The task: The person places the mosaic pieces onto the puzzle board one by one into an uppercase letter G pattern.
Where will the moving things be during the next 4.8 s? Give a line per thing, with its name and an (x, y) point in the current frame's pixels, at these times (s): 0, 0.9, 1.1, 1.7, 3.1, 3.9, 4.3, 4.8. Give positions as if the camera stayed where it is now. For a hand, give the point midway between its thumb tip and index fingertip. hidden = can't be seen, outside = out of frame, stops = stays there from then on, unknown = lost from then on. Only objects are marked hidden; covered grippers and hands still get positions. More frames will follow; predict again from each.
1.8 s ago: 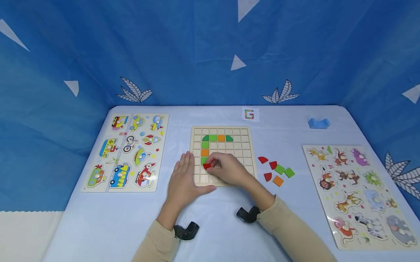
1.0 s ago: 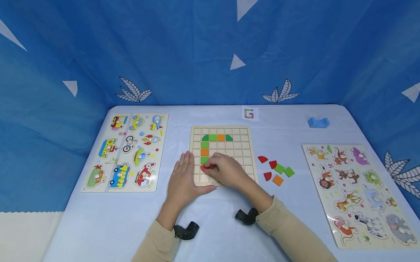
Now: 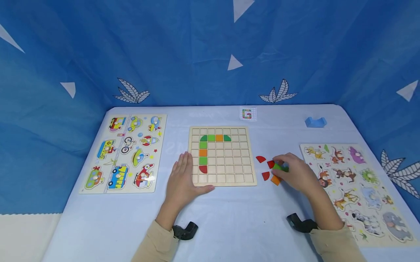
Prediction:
green square piece: (278, 167) (255, 161) (234, 162) (211, 169) stops
orange square piece: (276, 180) (276, 180) (276, 180) (276, 180) (277, 179) (259, 167) (233, 166) (221, 167)
right hand: (273, 168) (255, 163) (234, 164) (210, 171) (278, 181) (259, 170) (232, 169) (220, 170)

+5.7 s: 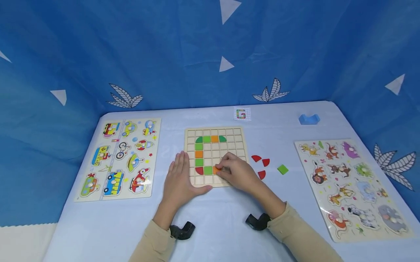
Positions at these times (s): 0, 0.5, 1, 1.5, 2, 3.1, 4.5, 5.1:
red quarter-circle piece: (266, 162) (266, 162) (266, 163) (266, 163) (241, 163) (226, 169) stops
green square piece: (283, 169) (283, 169) (283, 169) (283, 169) (283, 169) (283, 169) (271, 160) (230, 159)
right hand: (215, 172) (243, 163) (267, 165) (265, 166) (239, 166) (227, 172) (269, 161) (228, 161)

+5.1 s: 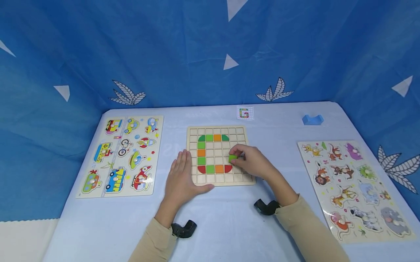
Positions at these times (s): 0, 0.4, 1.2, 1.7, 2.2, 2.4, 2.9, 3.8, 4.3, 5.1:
red quarter-circle piece: (260, 157) (260, 157) (260, 157) (260, 157) (260, 158) (260, 155) (236, 150) (226, 152) stops
right hand: (230, 160) (225, 161) (232, 158) (260, 153) (259, 161) (258, 158) (235, 152) (226, 154) (245, 153) (263, 176)

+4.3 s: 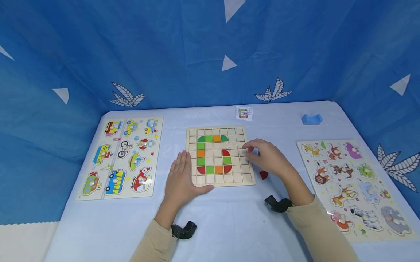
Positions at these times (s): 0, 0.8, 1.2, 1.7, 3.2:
red quarter-circle piece: (264, 175) (265, 174) (264, 172) (263, 172) (242, 155)
right hand: (244, 153) (263, 176) (264, 172) (263, 174) (243, 158)

